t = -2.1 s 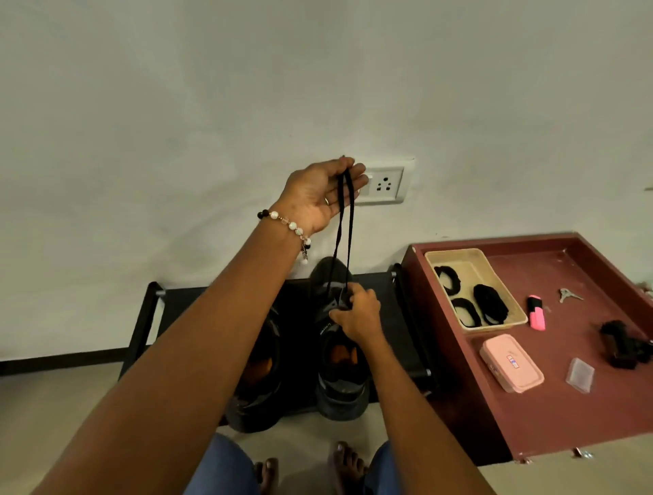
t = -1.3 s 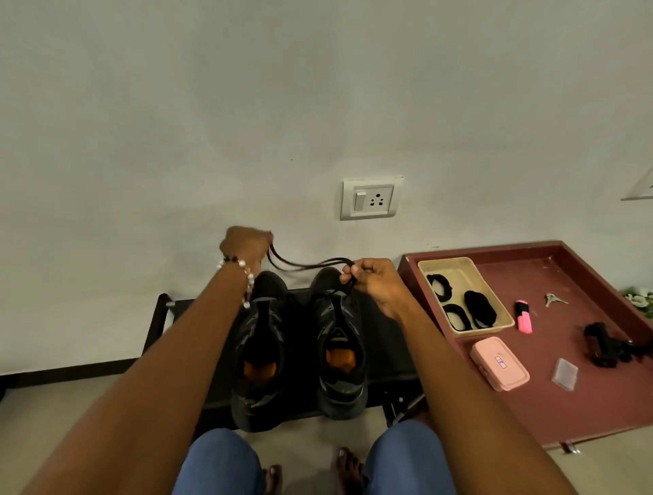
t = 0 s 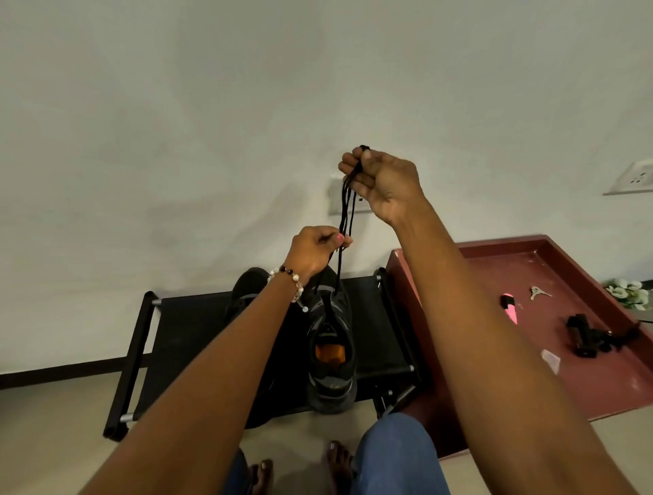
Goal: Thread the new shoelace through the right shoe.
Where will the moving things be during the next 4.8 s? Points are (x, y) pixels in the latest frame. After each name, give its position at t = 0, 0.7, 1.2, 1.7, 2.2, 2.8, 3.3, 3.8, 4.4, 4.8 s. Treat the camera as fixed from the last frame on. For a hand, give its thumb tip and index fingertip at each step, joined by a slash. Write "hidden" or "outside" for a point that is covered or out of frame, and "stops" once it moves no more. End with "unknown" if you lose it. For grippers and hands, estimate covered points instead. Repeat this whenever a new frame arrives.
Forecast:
black shoelace: (346, 209) (329, 255) (322, 254) (347, 276) (339, 259) (328, 277) (324, 280) (321, 280) (319, 274) (316, 273)
left hand: (338, 237)/(348, 240) (325, 222)/(331, 224) (286, 234)/(285, 245) (315, 266)/(318, 277) (317, 257)/(315, 268) (318, 276)/(315, 278) (317, 282)/(316, 281) (318, 285)/(312, 280) (329, 313)/(315, 299) (322, 315)/(318, 298)
right hand: (359, 159)/(354, 158) (314, 316)/(341, 295) (338, 265)/(335, 264) (374, 276)/(367, 278) (367, 257)/(362, 258) (333, 278)/(330, 275) (327, 285)/(326, 279) (317, 292)/(315, 282) (329, 294)/(329, 297) (330, 296)/(323, 300)

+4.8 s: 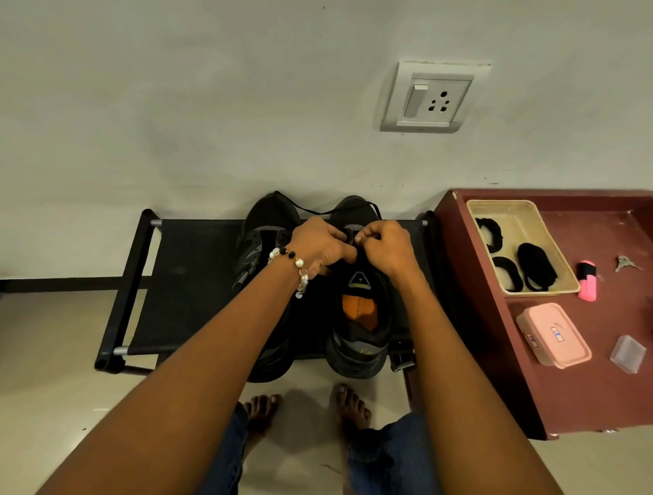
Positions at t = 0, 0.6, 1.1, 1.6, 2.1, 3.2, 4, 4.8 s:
black shoelace: (353, 209) (353, 210) (340, 213) (333, 214) (344, 215) (322, 213) (326, 222) (342, 215)
left hand: (356, 263)/(351, 240) (352, 230)/(344, 232) (335, 226)/(334, 232) (320, 176)/(321, 187) (339, 199)/(345, 206) (314, 178)/(315, 193) (327, 209)/(332, 211) (330, 224)/(314, 228)
right hand: (367, 240)/(357, 244) (353, 241)/(350, 248) (354, 270)/(372, 258) (367, 273)/(374, 277) (370, 273)/(375, 281) (370, 273)/(374, 279) (375, 269)/(376, 275) (375, 271)/(375, 272)

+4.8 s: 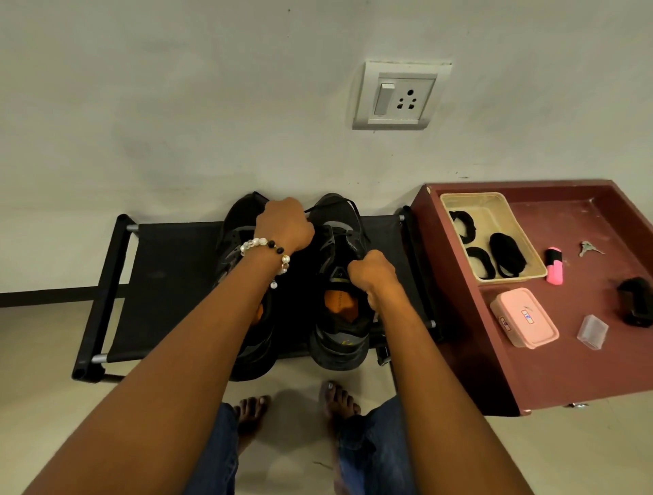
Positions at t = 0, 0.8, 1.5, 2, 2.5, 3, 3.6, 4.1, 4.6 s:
black shoelace: (319, 212) (302, 213) (370, 187) (386, 212) (358, 201) (332, 189) (351, 219) (345, 231) (350, 241)
left hand: (308, 221)/(292, 226) (278, 221)/(280, 225) (351, 210)/(349, 215) (311, 203)/(303, 196) (352, 211)/(352, 199) (287, 183)/(287, 195) (353, 227)/(358, 209) (342, 222)/(338, 226) (344, 237)/(336, 243)
right hand: (354, 266)/(355, 267) (327, 223)/(318, 226) (398, 152)/(385, 164) (405, 196)/(397, 200) (356, 197)/(350, 197) (377, 193)/(372, 192) (352, 212)/(358, 211) (343, 240)/(352, 233) (354, 254)/(356, 252)

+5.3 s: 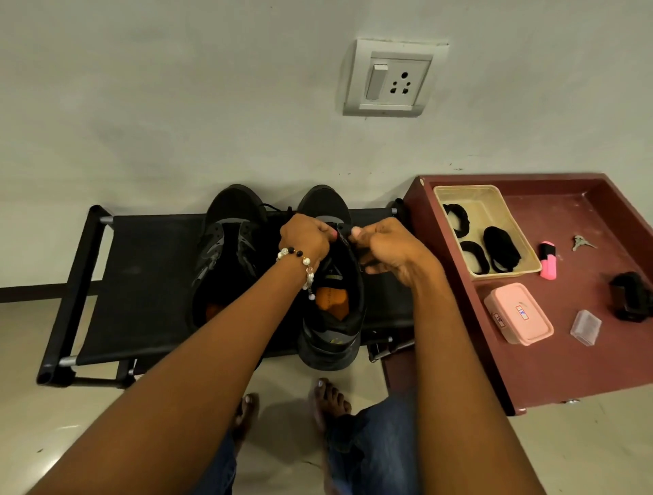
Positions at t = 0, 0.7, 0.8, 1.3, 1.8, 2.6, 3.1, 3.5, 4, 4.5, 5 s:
black shoelace: (343, 234) (342, 229) (350, 226) (369, 223) (401, 211) (394, 218) (352, 234) (380, 261) (362, 237) (364, 239) (344, 229)
left hand: (330, 235)/(332, 233) (331, 230)/(332, 230) (325, 224)/(331, 225) (348, 262)/(313, 230) (345, 260)/(302, 242) (345, 262)/(315, 255) (344, 261)/(318, 256) (346, 264)/(317, 256) (345, 261)/(320, 257) (347, 255)/(317, 244) (344, 256)/(318, 234)
right hand: (352, 231)/(345, 244) (349, 227)/(349, 241) (364, 224)/(358, 234) (379, 208)/(377, 205) (438, 188)/(432, 184) (429, 204)/(426, 209) (345, 231)/(347, 237) (372, 230)/(377, 223) (362, 236)/(360, 244) (379, 235)/(381, 202) (348, 221)/(350, 217)

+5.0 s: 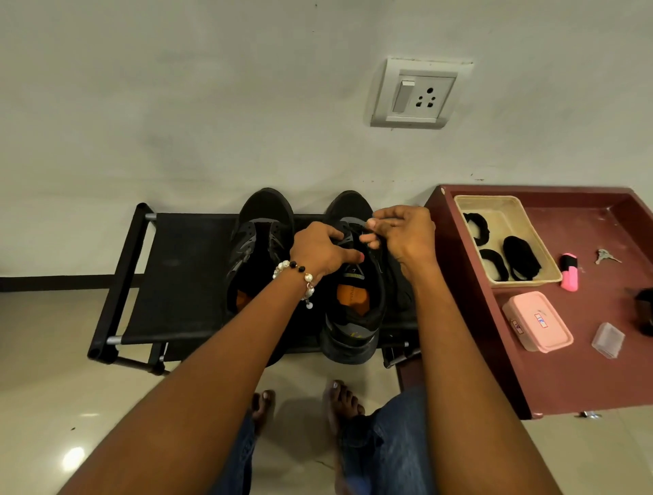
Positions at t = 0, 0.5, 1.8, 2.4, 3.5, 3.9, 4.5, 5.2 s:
black shoelace: (367, 232) (362, 230) (351, 236) (349, 240) (326, 212) (340, 238) (310, 203) (318, 201)
left hand: (367, 256)/(342, 235) (363, 253)/(342, 236) (356, 248)/(348, 237) (343, 235)/(343, 231) (302, 197)/(311, 195) (336, 234)/(327, 243) (303, 170)/(315, 183) (308, 184)/(312, 187)
right hand: (372, 224)/(374, 220) (362, 225)/(366, 225) (346, 234)/(350, 237) (351, 246)/(350, 243) (349, 270)/(374, 257) (367, 283)/(371, 279) (365, 280)/(366, 277) (367, 274)/(367, 275)

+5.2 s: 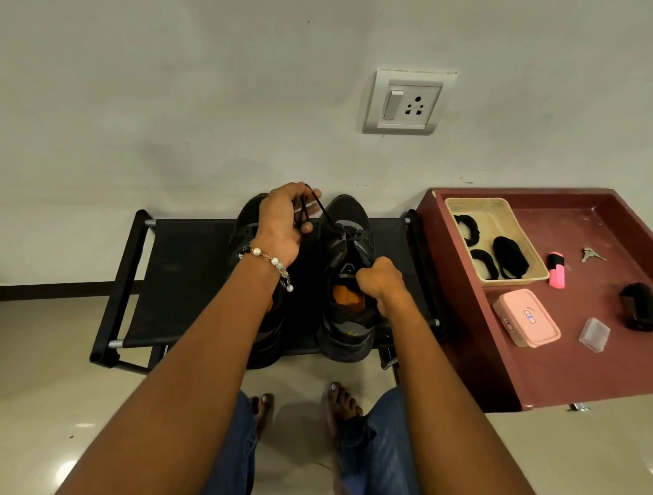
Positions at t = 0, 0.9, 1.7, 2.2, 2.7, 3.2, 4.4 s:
black shoelace: (313, 205) (322, 226) (339, 237) (331, 213) (324, 193) (357, 222) (362, 228)
left hand: (304, 189)/(308, 192) (323, 228)/(320, 220) (331, 231)/(322, 233) (325, 193)/(328, 194) (303, 161)/(317, 148) (335, 214)/(337, 198) (355, 226)/(355, 226)
right hand: (362, 275)/(362, 275) (361, 263)/(367, 266) (360, 265)/(366, 266) (348, 262)/(354, 261) (325, 234)/(320, 244) (373, 209)/(363, 223) (366, 224)/(374, 214)

